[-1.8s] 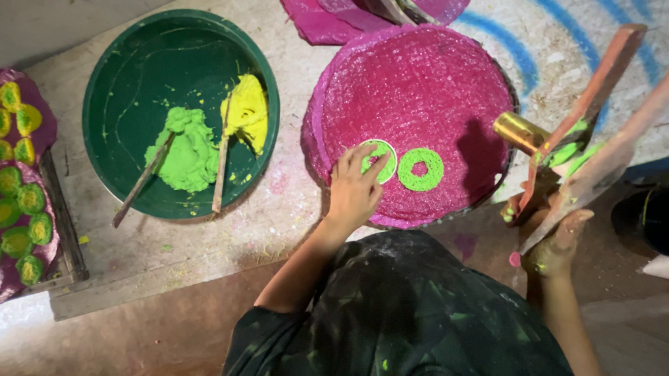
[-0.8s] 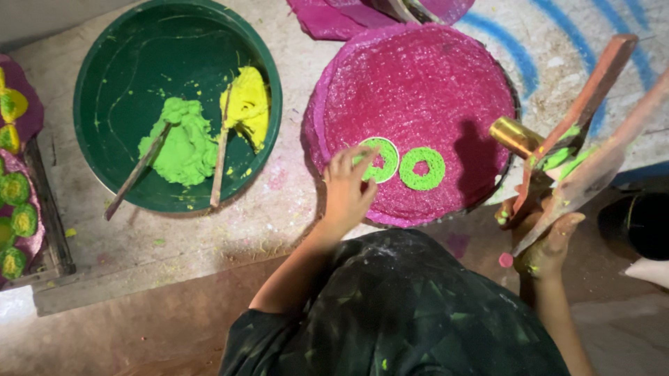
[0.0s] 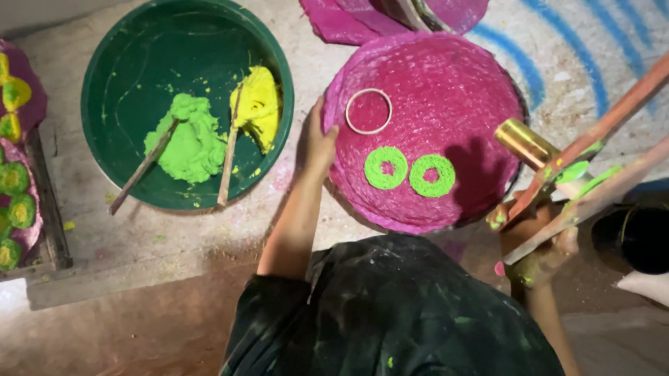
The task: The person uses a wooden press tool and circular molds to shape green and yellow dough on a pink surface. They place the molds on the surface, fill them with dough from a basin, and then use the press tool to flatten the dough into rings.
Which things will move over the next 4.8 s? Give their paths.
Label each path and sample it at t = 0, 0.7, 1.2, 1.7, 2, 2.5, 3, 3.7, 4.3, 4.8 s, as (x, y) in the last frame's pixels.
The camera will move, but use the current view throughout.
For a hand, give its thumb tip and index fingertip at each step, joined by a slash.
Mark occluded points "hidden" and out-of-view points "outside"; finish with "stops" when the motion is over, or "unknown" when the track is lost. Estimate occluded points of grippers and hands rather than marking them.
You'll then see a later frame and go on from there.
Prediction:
wooden dough press with brass nozzle: (573, 175) (533, 157) (375, 137) (355, 127) (365, 111) (371, 120) (508, 94) (494, 152) outside (211, 234)
white ring mold: (369, 111) (366, 145) (359, 143) (352, 142) (352, 142) (352, 142) (368, 145) (348, 73) stops
round tray with pink liner: (423, 132) (405, 114) stops
left hand: (340, 122)/(320, 91) (366, 173)/(371, 163) (263, 79)/(292, 84) (267, 91)/(286, 98) (281, 74)/(296, 84) (286, 80)/(300, 89) (374, 173)/(354, 114) (419, 192)/(424, 118) outside/(351, 360) (170, 268)/(192, 258)
right hand: (578, 233)/(527, 196) (535, 217)/(495, 180) (421, 135)/(425, 177) (380, 134)/(408, 162) (392, 121)/(413, 127) (407, 127)/(422, 144) (562, 131)/(502, 139) (501, 221)/(491, 208) outside/(443, 357) (323, 183)/(302, 177)

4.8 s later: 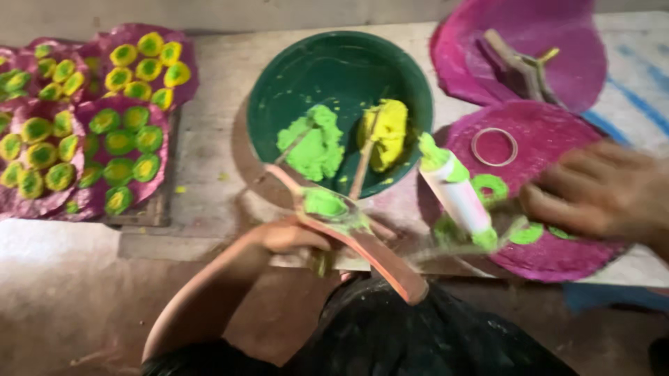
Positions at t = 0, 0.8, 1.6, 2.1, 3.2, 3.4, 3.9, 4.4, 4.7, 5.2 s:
wooden dough press with brass nozzle: (392, 225) (218, 107) (285, 122) (283, 120) (253, 83) (250, 75) (247, 77) (278, 113) (275, 115) (239, 90)
dark wooden spatula stick: (280, 157) (313, 157) (329, 126) (318, 105) (306, 121) (272, 146) (325, 147) (329, 110) (326, 103) (304, 118)
left hand: (322, 246)/(338, 245) (234, 129)/(225, 118) (294, 144)/(294, 103) (290, 139)/(286, 107) (269, 94)/(251, 62) (266, 96)/(232, 52) (264, 92)/(237, 60) (286, 132)/(281, 101) (285, 128)/(279, 92) (252, 102)/(230, 70)
right hand: (541, 206)/(529, 195) (323, 144)/(319, 151) (319, 151)/(313, 140) (328, 115)/(312, 103) (318, 140)/(304, 103) (299, 159)/(283, 127) (325, 155)/(324, 138) (305, 134)/(286, 116) (297, 122)/(299, 112) (320, 132)/(311, 110)

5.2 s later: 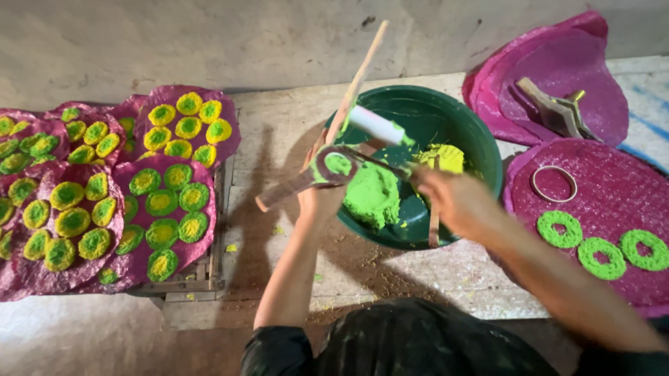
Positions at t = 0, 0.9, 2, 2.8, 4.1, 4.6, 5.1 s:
wooden dough press with brass nozzle: (339, 153) (448, 202) (400, 251) outside (642, 251) (598, 213) (608, 215)
round tray with pink liner: (594, 221) (594, 221) (594, 221) (583, 221) (628, 210) stops
dark wooden spatula stick: (418, 180) (380, 190) stops
left hand: (352, 164)/(331, 134) (419, 252)/(431, 222) (392, 257)/(389, 227) (486, 183)/(480, 181) (577, 175)/(633, 149) (515, 159)/(527, 161) (531, 163)/(544, 166)
right hand: (430, 193)/(416, 171) (504, 156)/(511, 98) (456, 310)/(415, 278) outside outside/(662, 312) (639, 227)/(628, 260) (648, 229)/(664, 267)

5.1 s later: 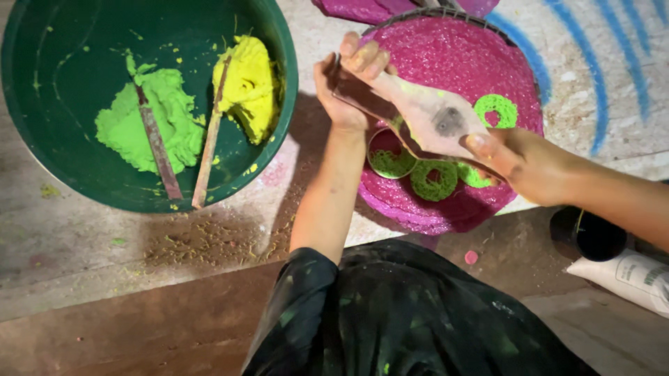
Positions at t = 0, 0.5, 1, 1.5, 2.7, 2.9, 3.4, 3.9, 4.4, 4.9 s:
wooden dough press with brass nozzle: (426, 123) (417, 135) (571, 89) (573, 85) (405, 60) (395, 52) (404, 54) (402, 31) (476, 28) (521, 73)
white ring mold: (392, 154) (392, 154) (390, 142) (370, 89) (381, 92) (381, 92) (381, 92) (381, 92) (376, 97) (369, 95)
left hand: (327, 58)/(344, 60) (317, 71)/(337, 71) (395, 174)/(383, 96) (373, 121)/(350, 45) (302, 20)/(327, 27) (289, 0)/(316, 10) (301, 15)/(327, 23) (328, 24)/(368, 55) (356, 108)/(368, 77) (353, 115)/(360, 91)
right hand: (469, 136)/(487, 172) (461, 147)/(466, 186) (644, 138)/(559, 144) (639, 137)/(540, 117) (446, 62)/(463, 99) (434, 56)/(437, 78) (442, 57)/(461, 88) (447, 44)/(444, 66) (520, 63)/(476, 90) (561, 123)/(499, 115)

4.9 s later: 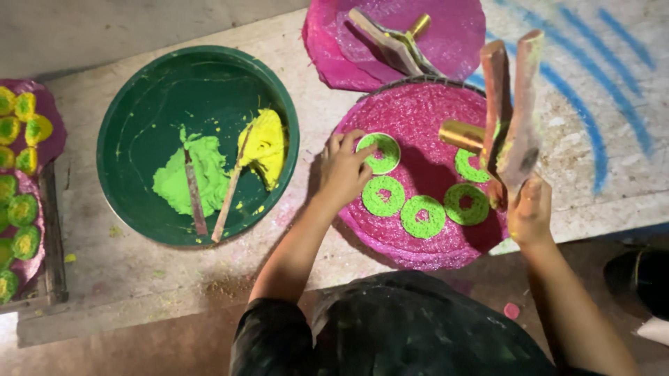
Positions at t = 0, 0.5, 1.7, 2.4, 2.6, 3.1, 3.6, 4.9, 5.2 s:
wooden dough press with brass nozzle: (507, 141) (514, 156) (462, 335) (362, 227) (327, 224) (183, 191) (166, 192) (106, 147) (116, 145)
white ring mold: (378, 154) (381, 153) (429, 138) stops
dark wooden spatula stick: (194, 190) (194, 190) (194, 190) (194, 190) (194, 190) (194, 190) (194, 190) (272, 151) (240, 95)
left hand: (368, 169)/(375, 150) (395, 170)/(368, 122) (441, 326)/(435, 308) (306, 261)/(331, 263) (326, 250)/(337, 245) (208, 222)/(199, 196) (189, 224)/(146, 166) (132, 156)/(101, 135) (141, 154)/(119, 137)
right hand: (541, 184)/(496, 176) (545, 202)/(494, 198) (512, 360)/(512, 317) (466, 189)/(459, 180) (376, 159)/(349, 151) (223, 158)/(218, 130) (172, 188)/(151, 165) (223, 152)/(226, 129) (213, 109)/(215, 100)

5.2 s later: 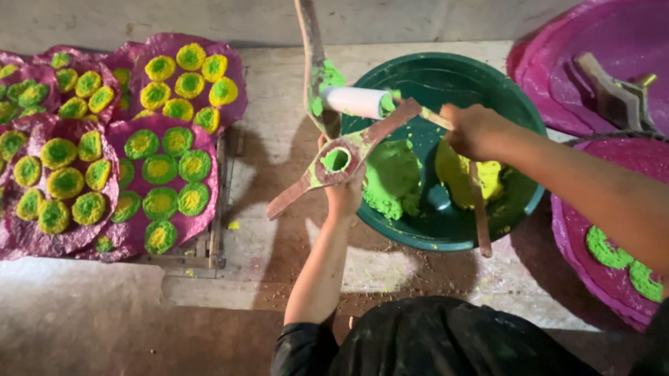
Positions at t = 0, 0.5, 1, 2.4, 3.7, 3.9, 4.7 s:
wooden dough press with brass nozzle: (337, 144) (338, 147) (330, 129) (348, 121) (381, 156) (377, 163) (330, 143)
dark wooden spatula stick: (444, 122) (423, 154) (407, 194) (417, 199) (554, 174) (504, 177) (493, 93)
left hand: (364, 159)/(340, 136) (364, 164)/(336, 135) (354, 145)/(324, 121) (358, 136)/(327, 100) (399, 178)/(389, 133) (394, 180)/(377, 139) (319, 181)/(323, 156)
right hand: (451, 132)/(447, 122) (431, 166)/(428, 162) (428, 207)/(399, 191) (431, 210)/(422, 178) (458, 187)/(450, 172) (432, 192)/(428, 179) (495, 108)/(481, 82)

